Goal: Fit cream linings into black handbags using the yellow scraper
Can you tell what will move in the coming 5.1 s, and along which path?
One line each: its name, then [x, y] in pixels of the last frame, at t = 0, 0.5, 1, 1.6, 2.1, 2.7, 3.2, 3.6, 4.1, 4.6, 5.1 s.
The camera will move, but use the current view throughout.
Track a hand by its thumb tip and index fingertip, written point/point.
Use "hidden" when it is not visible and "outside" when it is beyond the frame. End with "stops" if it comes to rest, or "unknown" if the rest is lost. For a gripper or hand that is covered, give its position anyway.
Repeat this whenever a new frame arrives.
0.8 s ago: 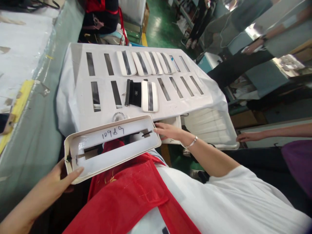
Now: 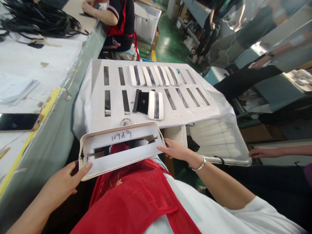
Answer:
cream handbag shell: [123, 150] [127, 144] [128, 144] [130, 144] [129, 143] [129, 145] [129, 144] [128, 145] [122, 149] [128, 145] [121, 150]
left hand: [90, 164]/[86, 167] [85, 158]/[79, 166] [82, 158]/[79, 162] [78, 160]/[79, 165] [83, 149]/[80, 138] [84, 138]/[88, 140] [87, 151]/[86, 152] [81, 151]/[80, 158] unknown
right hand: [157, 146]/[160, 146] [159, 136]/[163, 141] [159, 136]/[163, 141] [160, 136]/[162, 139] [160, 135]/[162, 139] [160, 135]/[162, 140] [159, 134]/[162, 140] [159, 134]/[162, 139] [160, 136]/[162, 139] stops

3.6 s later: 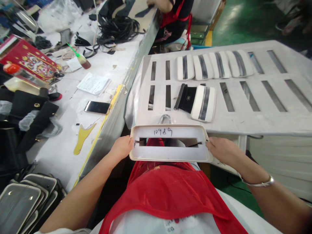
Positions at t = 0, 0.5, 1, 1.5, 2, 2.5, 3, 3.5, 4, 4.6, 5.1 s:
cream handbag shell: [171, 144] [165, 146] [171, 144] [163, 146] [162, 147] [168, 148] [174, 141] [169, 153] stops
cream lining with dark stripe and black divider: [200, 103] [200, 103] [200, 103] [200, 103] [200, 103] [200, 103] [200, 103] [215, 76] [181, 44] [178, 83] [186, 118]
right hand: [208, 141]/[211, 148] [210, 144]/[212, 148] [209, 142]/[210, 148] [210, 144]/[211, 148] [210, 147]/[211, 149] [212, 146]/[212, 150] [220, 111]/[220, 116] [239, 79]/[237, 76] [307, 73]/[286, 62] [250, 109]/[241, 104] unknown

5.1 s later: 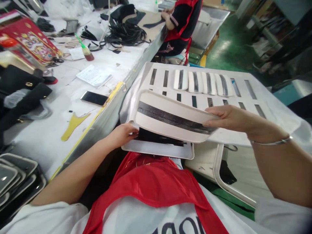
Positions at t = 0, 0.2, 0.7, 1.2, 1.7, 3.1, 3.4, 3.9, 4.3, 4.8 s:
cream handbag shell: [158, 147] [158, 147] [158, 147] [158, 147] [158, 141] [155, 138] [156, 138] [157, 138] stops
cream lining with dark stripe and black divider: [175, 120] [167, 126] [160, 133] [158, 135] [159, 138] [157, 135] [157, 135] [158, 135] stops
left hand: [136, 134]/[138, 133] [128, 127]/[132, 122] [130, 125]/[126, 129] [128, 129]/[121, 134] [128, 132]/[127, 129] [125, 134]/[126, 130] [122, 135]/[124, 134] [122, 139]/[123, 135] [122, 137]/[127, 134] [124, 137]/[129, 135]

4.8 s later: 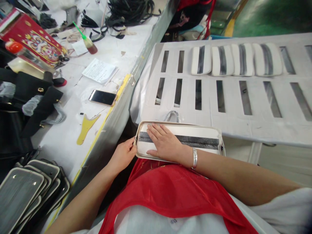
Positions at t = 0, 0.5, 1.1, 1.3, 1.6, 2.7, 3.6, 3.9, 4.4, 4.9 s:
left hand: [137, 145]/[143, 140] [136, 137]/[140, 141] [138, 137]/[138, 141] [138, 138]/[139, 140] [137, 137]/[138, 139] [140, 135]/[136, 139] [143, 135]/[136, 139] [144, 136]/[136, 139] [142, 138]/[142, 135] [172, 129]/[180, 124]

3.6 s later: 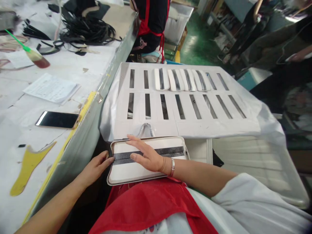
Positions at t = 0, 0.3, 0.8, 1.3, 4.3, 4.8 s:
cream lining with dark stripe and black divider: [148, 156] [147, 158] [146, 157] [148, 157] [139, 156] [139, 156]
left hand: [114, 158]/[106, 163] [114, 158]/[107, 164] [112, 161]/[113, 157] [143, 144]/[149, 137] [179, 166]/[183, 153] [177, 166]/[183, 152]
right hand: [128, 157]/[123, 144] [158, 148]/[152, 145] [162, 159]/[158, 150] [161, 155]/[159, 151] unknown

